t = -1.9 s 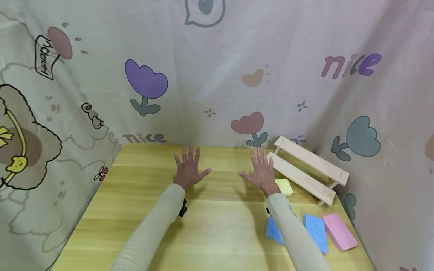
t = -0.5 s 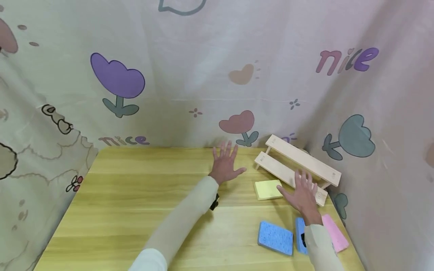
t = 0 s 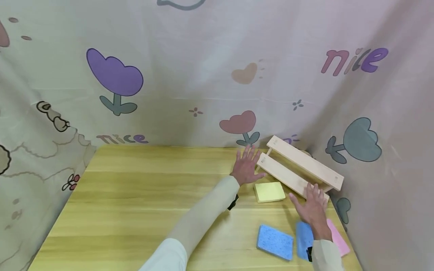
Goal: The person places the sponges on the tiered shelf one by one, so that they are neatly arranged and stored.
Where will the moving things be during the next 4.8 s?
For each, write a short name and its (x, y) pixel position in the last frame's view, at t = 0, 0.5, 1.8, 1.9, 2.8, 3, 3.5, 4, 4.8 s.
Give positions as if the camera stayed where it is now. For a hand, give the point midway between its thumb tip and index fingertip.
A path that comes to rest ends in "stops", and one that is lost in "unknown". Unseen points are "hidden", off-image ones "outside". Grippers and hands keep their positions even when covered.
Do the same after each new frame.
wooden two-tier shelf: (300, 171) (302, 170) (292, 165) (290, 165) (275, 158) (272, 158) (253, 156) (233, 155) (211, 159)
left hand: (260, 162) (276, 170) unknown
right hand: (299, 191) (302, 193) (297, 185) (295, 183) (286, 176) (283, 175) (266, 171) (245, 170) unknown

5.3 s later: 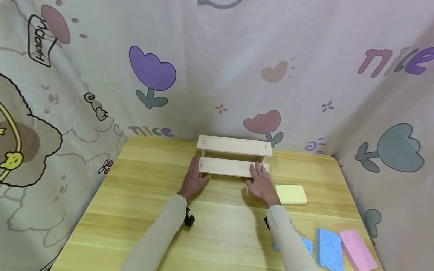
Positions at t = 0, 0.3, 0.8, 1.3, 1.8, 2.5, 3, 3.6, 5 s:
yellow sponge: (291, 195) (291, 195) (291, 195) (291, 195) (291, 195) (286, 194) (286, 193) (287, 190) (268, 152)
right hand: (246, 173) (246, 173) (250, 175) (270, 186) (281, 194) (278, 197) (279, 195) (280, 192) (262, 153)

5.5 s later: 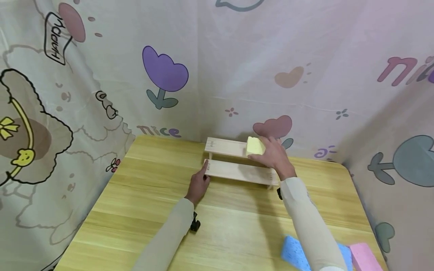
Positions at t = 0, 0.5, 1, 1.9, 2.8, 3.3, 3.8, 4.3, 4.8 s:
yellow sponge: (258, 147) (242, 141) (228, 141) (225, 144) (226, 145) stops
right hand: (250, 147) (234, 142) (221, 141) (217, 144) (219, 147) (226, 147) (235, 148) (255, 163) (270, 185)

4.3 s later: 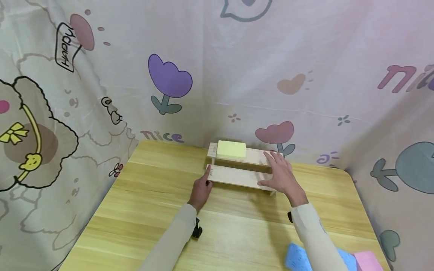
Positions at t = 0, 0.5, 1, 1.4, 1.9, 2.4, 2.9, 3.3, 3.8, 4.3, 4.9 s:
blue sponge: (298, 258) (298, 258) (298, 258) (298, 258) (298, 258) (325, 268) (329, 270) (329, 270) (328, 267) (329, 242) (315, 212)
right hand: (258, 168) (273, 189) (286, 219) (295, 240) (301, 259) (306, 266) outside outside (307, 268) (305, 245) (300, 219)

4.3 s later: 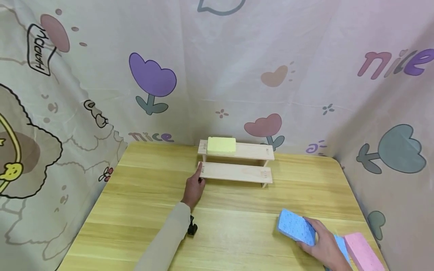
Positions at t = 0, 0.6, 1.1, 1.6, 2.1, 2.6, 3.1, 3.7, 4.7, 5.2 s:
blue sponge: (297, 227) (289, 204) (279, 187) (267, 166) (257, 152) (254, 147) stops
right hand: (297, 233) (291, 209) (281, 190) (268, 168) (258, 154) (254, 149) (252, 149) (252, 149) (251, 148) (257, 144)

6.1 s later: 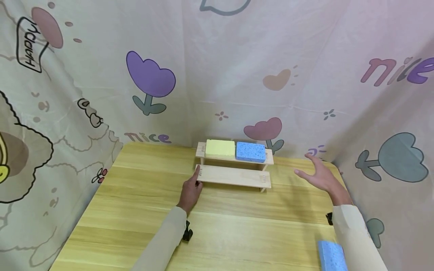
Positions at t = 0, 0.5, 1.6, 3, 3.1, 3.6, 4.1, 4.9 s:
right hand: (299, 163) (329, 184) (353, 237) unknown

